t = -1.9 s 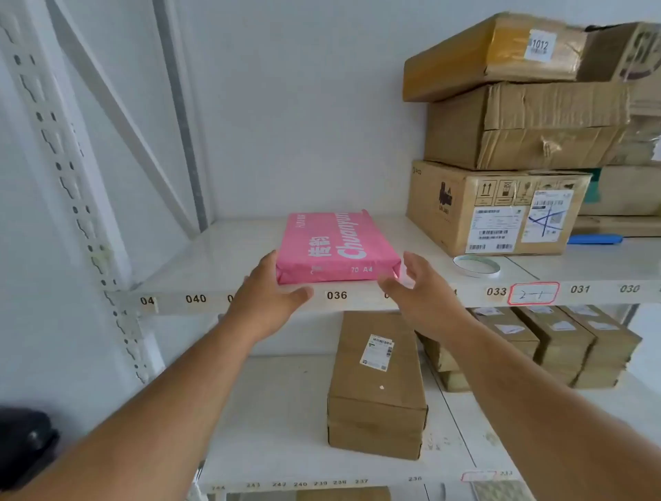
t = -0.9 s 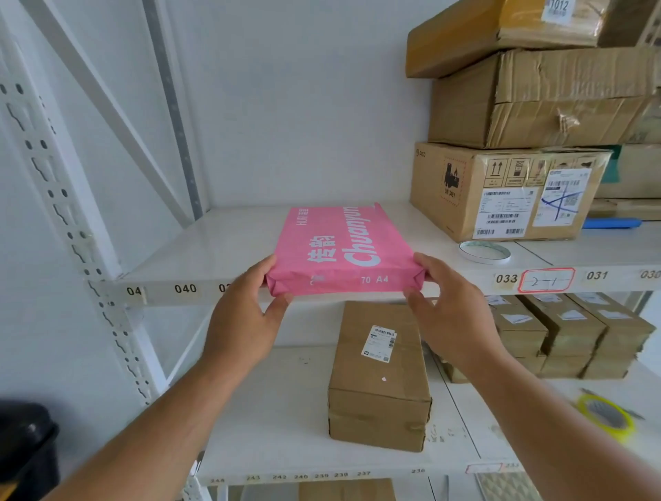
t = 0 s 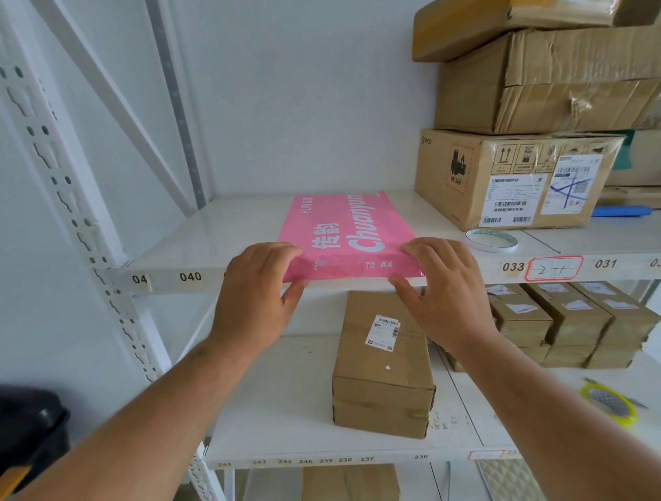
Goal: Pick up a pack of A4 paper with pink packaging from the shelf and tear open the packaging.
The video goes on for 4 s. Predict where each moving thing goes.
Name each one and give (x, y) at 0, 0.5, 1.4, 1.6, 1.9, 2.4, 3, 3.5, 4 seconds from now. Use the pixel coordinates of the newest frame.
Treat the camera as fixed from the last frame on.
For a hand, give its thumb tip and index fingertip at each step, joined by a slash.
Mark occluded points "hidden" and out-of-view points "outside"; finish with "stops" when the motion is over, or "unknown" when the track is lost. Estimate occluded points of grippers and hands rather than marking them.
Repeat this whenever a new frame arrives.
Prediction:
left hand: (304, 284)/(294, 253) (301, 284)/(287, 237) (302, 283)/(295, 262) (316, 277)/(312, 263) (305, 264)/(303, 263) (295, 269)/(291, 260) (305, 265)/(307, 245) (311, 252)/(301, 245) (275, 271)/(286, 238)
right hand: (397, 277)/(409, 249) (407, 276)/(413, 237) (407, 262)/(406, 266) (405, 266)/(407, 271) (406, 263)/(408, 267) (410, 262)/(404, 262) (403, 260)/(398, 244) (378, 265)/(400, 254) (395, 255)/(413, 237)

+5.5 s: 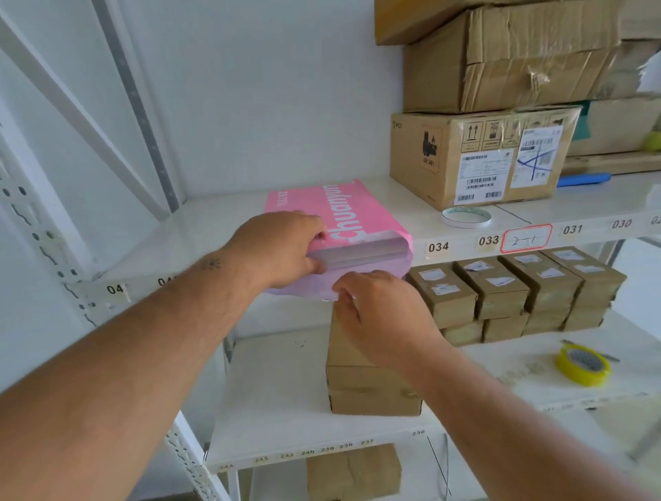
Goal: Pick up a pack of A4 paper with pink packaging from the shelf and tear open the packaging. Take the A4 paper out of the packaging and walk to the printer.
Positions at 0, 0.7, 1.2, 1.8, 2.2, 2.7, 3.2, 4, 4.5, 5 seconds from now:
pink pack of A4 paper: (336, 225) (334, 225) (333, 224) (333, 223) (334, 219) (337, 216) (336, 217) (338, 219) (357, 245) (357, 245)
thin stack of white A4 sheets: hidden hidden hidden (351, 263) (355, 261) (352, 261) (348, 281) (441, 368) outside outside
left hand: (326, 266)/(323, 233) (323, 255)/(318, 237) (327, 251)/(331, 226) (325, 251)/(319, 235) (337, 253)/(339, 227) (340, 243)/(337, 221) (339, 252)/(346, 222) (331, 258)/(341, 224) (421, 467)/(445, 476) outside/(645, 386)
right hand: (346, 294)/(340, 296) (335, 276)/(332, 268) (334, 274)/(330, 265) (333, 270)/(332, 260) (340, 263)/(333, 258) (343, 266)/(337, 274) (367, 283)/(355, 283) (509, 379)/(475, 389) outside outside

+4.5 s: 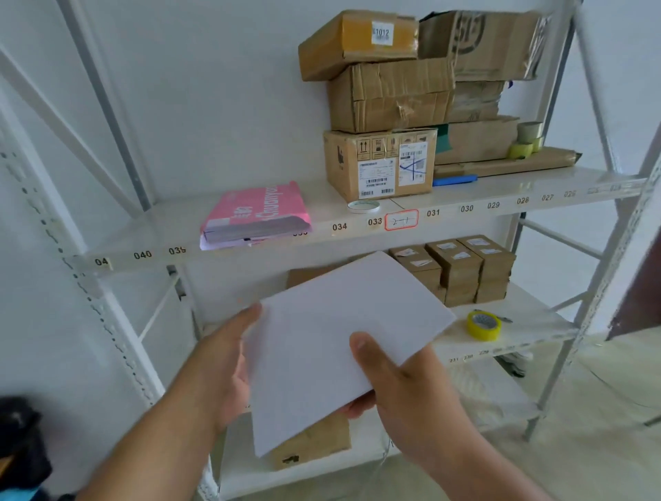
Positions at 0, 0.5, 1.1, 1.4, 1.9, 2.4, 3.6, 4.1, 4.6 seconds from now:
thin stack of white A4 sheets: (333, 341) (407, 351) (619, 395) outside outside outside outside outside outside
left hand: (269, 309)/(286, 319) (379, 306)/(380, 271) (572, 346)/(568, 303) outside outside outside outside outside outside
right hand: (364, 333)/(347, 335) (514, 349)/(480, 346) outside outside outside outside outside outside outside

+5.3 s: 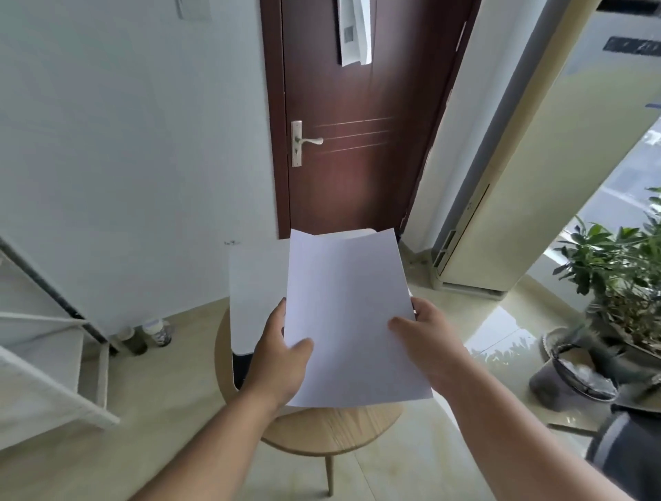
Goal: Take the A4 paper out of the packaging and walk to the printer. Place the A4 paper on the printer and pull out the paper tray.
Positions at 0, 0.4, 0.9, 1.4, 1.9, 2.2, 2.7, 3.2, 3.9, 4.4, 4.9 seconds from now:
thin stack of white A4 sheets: (351, 318) (331, 300) (321, 293) (321, 292) stops
left hand: (307, 341)/(300, 298) (301, 314)/(290, 282) (297, 299)/(283, 279) (285, 318)/(279, 303) (245, 392)/(233, 386) (278, 426)/(248, 420) (273, 410)/(256, 411) (267, 408)/(259, 420) (269, 407)/(254, 415) (271, 404)/(252, 415) (272, 405)/(249, 415)
right hand: (395, 326)/(385, 309) (376, 296)/(361, 287) (368, 287)/(353, 283) (376, 290)/(378, 279) (412, 365)/(411, 365) (405, 390)/(411, 383) (386, 382)/(398, 374) (381, 380)/(398, 374) (381, 380)/(401, 376) (382, 378)/(403, 375) (382, 379)/(399, 371)

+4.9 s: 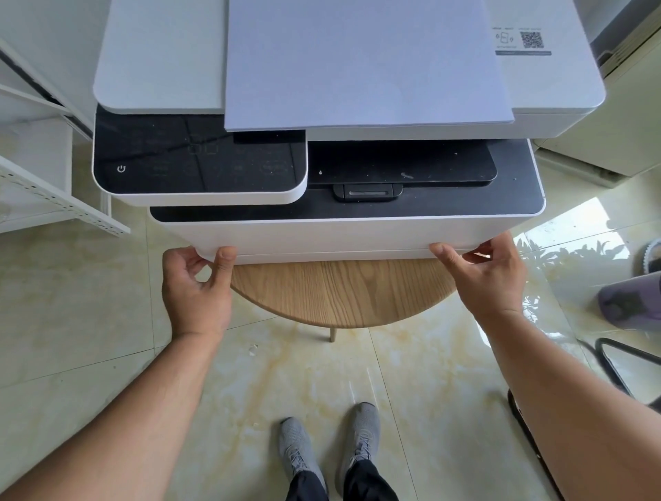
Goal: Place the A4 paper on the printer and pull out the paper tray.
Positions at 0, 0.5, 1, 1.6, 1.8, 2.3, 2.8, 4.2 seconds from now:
grey printer paper tray with white front: (330, 256) (333, 261) (336, 261) (342, 270) (341, 270) (348, 271) (351, 299) (354, 354)
left hand: (228, 243)/(201, 252) (227, 245)/(202, 258) (229, 248)/(217, 260) (222, 248)/(213, 277) (224, 253)/(217, 277) (243, 298)/(246, 290) (242, 366)/(244, 360) (256, 464)/(266, 432)
right hand: (434, 244)/(465, 239) (438, 245)/(464, 241) (434, 246)/(462, 253) (444, 246)/(464, 269) (446, 248)/(461, 274) (443, 289)/(447, 282) (457, 343)/(460, 342) (480, 423)/(471, 407)

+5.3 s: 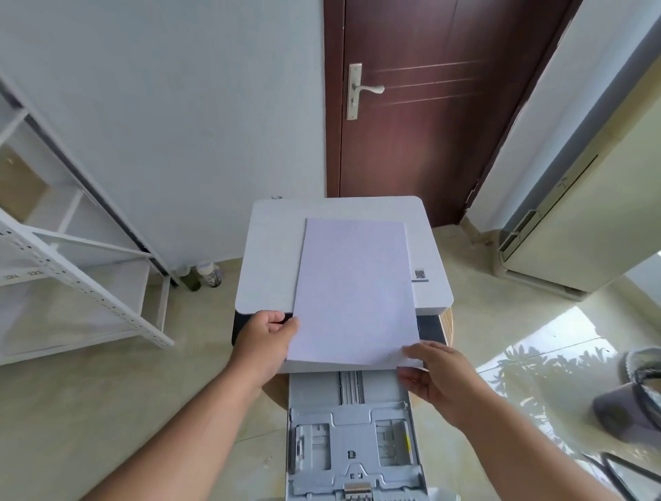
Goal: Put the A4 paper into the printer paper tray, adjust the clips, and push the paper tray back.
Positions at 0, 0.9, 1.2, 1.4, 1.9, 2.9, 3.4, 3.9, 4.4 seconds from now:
thin stack of white A4 sheets: (354, 289) (346, 196) (347, 219) (344, 218) (351, 257) (367, 484) (358, 456) (354, 432) (352, 420)
left hand: (296, 318)/(286, 315) (309, 197)/(309, 177) (324, 230)/(316, 214) (325, 235)/(316, 218) (305, 301)/(309, 286) outside (339, 488)/(342, 488) (320, 483)/(319, 484) (313, 484)/(312, 480)
right hand: (401, 352)/(402, 351) (371, 224)/(373, 211) (370, 238)/(375, 230) (368, 238)/(373, 229) (374, 312)/(373, 299) outside outside (378, 495)/(378, 498) (373, 466)/(376, 475)

